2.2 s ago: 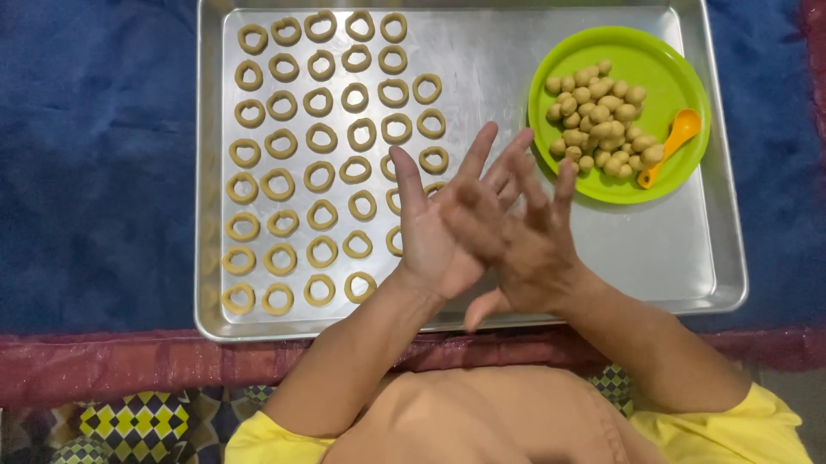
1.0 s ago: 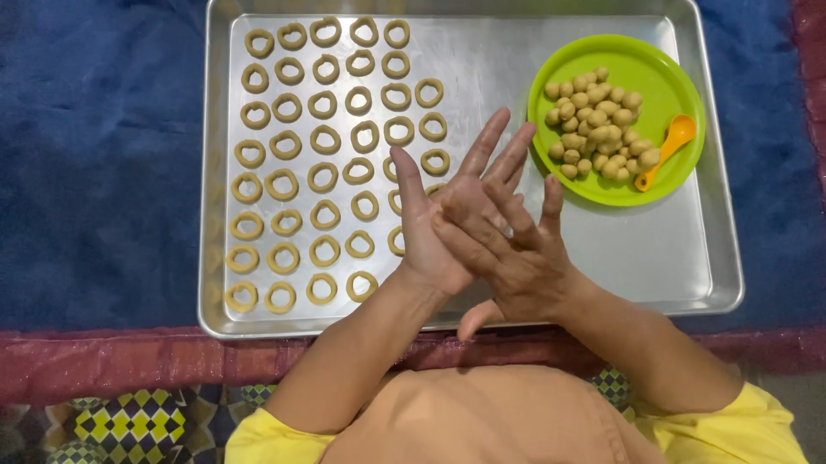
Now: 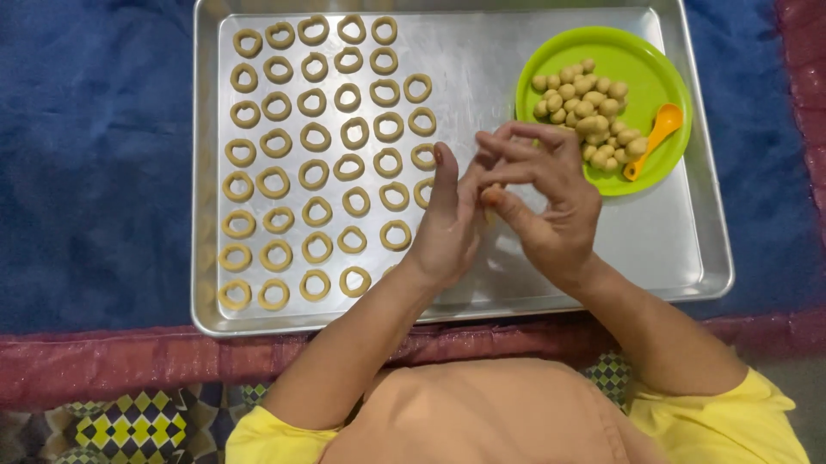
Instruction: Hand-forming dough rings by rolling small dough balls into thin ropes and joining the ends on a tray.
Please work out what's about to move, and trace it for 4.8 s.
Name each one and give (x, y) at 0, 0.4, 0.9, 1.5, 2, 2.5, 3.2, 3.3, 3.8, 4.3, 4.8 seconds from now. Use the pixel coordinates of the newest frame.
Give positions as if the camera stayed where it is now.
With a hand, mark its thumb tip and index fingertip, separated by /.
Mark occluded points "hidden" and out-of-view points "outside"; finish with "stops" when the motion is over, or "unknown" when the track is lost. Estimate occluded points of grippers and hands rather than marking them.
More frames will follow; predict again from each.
dough piece: (489, 213) (504, 162) (428, 99) (410, 35) (406, 33) (408, 34) stops
left hand: (436, 153)/(521, 127) (513, 148)/(513, 132) (416, 76)/(414, 82) (384, 27)/(375, 23) (387, 24)/(383, 22) (393, 23)/(391, 17) unknown
right hand: (479, 199)/(480, 184) (558, 145)/(499, 105) (460, 113)/(452, 100) (447, 19)/(431, 1) (423, 30)/(421, 30) (417, 32)/(419, 25) (560, 85)/(552, 78) (556, 77)/(559, 64) (456, 301)/(443, 194) (453, 301)/(445, 202) (457, 300)/(448, 201)

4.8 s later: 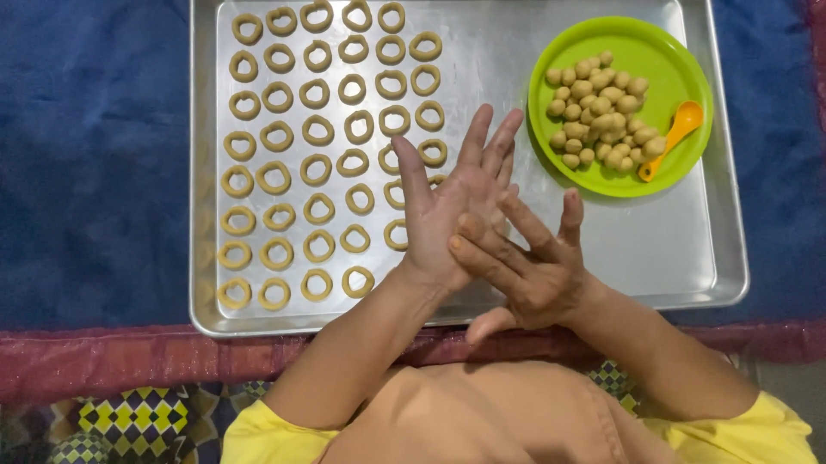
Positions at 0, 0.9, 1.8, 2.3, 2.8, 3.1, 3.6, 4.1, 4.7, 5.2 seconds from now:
dough piece: hidden (482, 209) (480, 207) (476, 200) (469, 191) (479, 197) (483, 193) (471, 189) (493, 209) (488, 210)
left hand: (396, 150)/(501, 102) (397, 150)/(508, 114) (400, 148)/(508, 115) (400, 150)/(506, 116) (401, 148)/(505, 117) (401, 150)/(504, 119) (402, 147)/(509, 118) (403, 144)/(511, 111) (412, 142)/(519, 120) (410, 145)/(509, 117)
right hand: (469, 322)/(461, 216) (474, 290)/(475, 177) (466, 301)/(465, 191) (470, 301)/(464, 189) (468, 299)/(465, 193) (468, 297)/(466, 189) (481, 285)/(481, 165) (463, 299)/(465, 183) (490, 262)/(492, 141) (457, 320)/(455, 206)

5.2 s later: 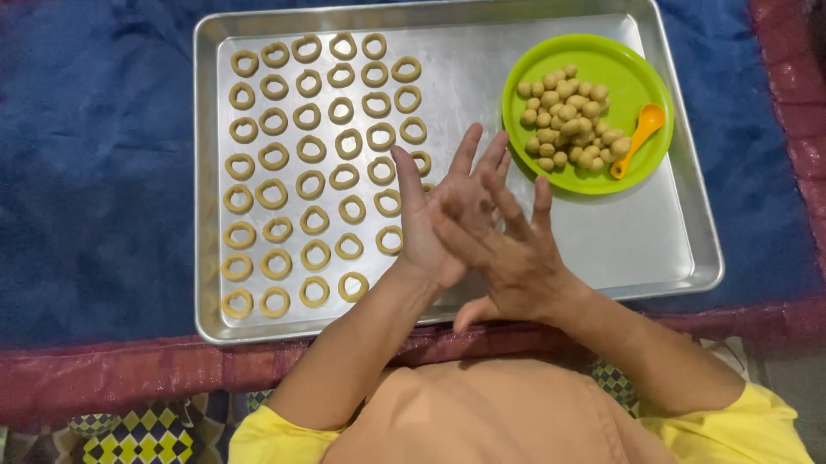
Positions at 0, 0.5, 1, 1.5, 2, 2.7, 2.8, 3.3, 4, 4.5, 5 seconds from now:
dough piece: (469, 214) (463, 216) (458, 217) (464, 219) (471, 221) (496, 162) (487, 163) (469, 205) (466, 182) stops
left hand: (391, 156)/(484, 126) (396, 156)/(490, 131) (395, 155)/(490, 128) (395, 152)/(492, 128) (401, 153)/(507, 127) (508, 168)/(504, 151) (496, 165)/(490, 148) (465, 185)/(450, 187) (452, 163)/(445, 158) (452, 162)/(449, 155) (469, 170)/(462, 166)
right hand: (447, 322)/(438, 212) (455, 312)/(447, 197) (451, 310)/(444, 192) (448, 305)/(435, 189) (475, 251)/(472, 146) (516, 164)/(489, 131) (484, 195)/(481, 155) (492, 209)/(489, 205) (475, 167)/(483, 166) (469, 168)/(469, 155) (474, 171)/(474, 162)

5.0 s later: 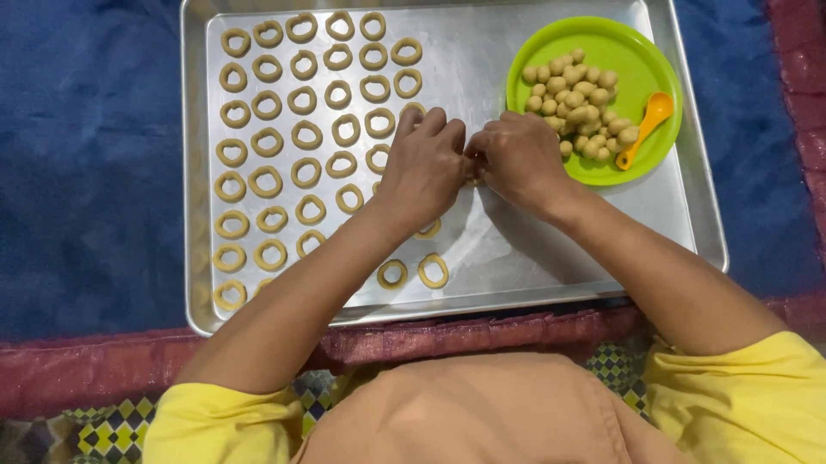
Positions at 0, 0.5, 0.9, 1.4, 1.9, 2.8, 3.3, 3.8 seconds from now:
dough piece: (472, 174) (435, 67) (402, 2) (398, 21) stops
left hand: (471, 163)/(465, 159) (431, 48)/(425, 51) outside outside outside (422, 109)/(476, 86) (367, 142)/(459, 105) (365, 149)/(464, 107)
right hand: (477, 165)/(477, 156) (448, 54)/(446, 52) outside outside (570, 77)/(572, 56) (535, 132)/(541, 109) (445, 302)/(430, 200) (444, 300)/(433, 203)

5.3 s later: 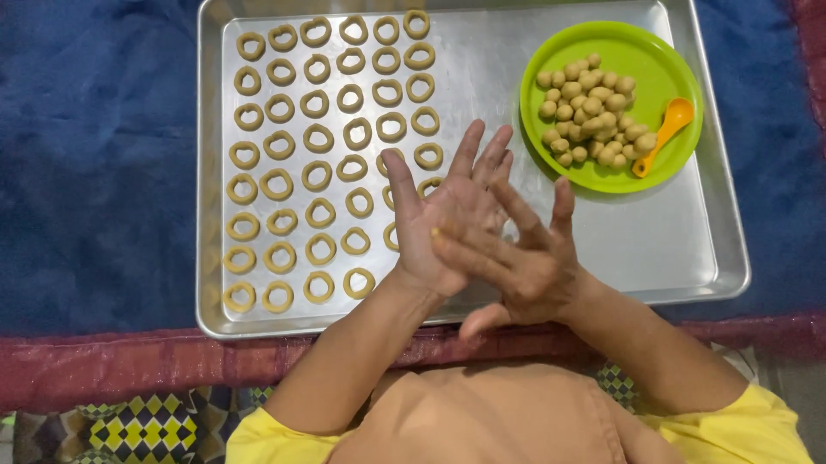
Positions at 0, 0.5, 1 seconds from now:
dough piece: (436, 233) (450, 208) (440, 240)
right hand: (453, 322)/(440, 226) (456, 324)/(441, 216) (458, 347)/(429, 240)

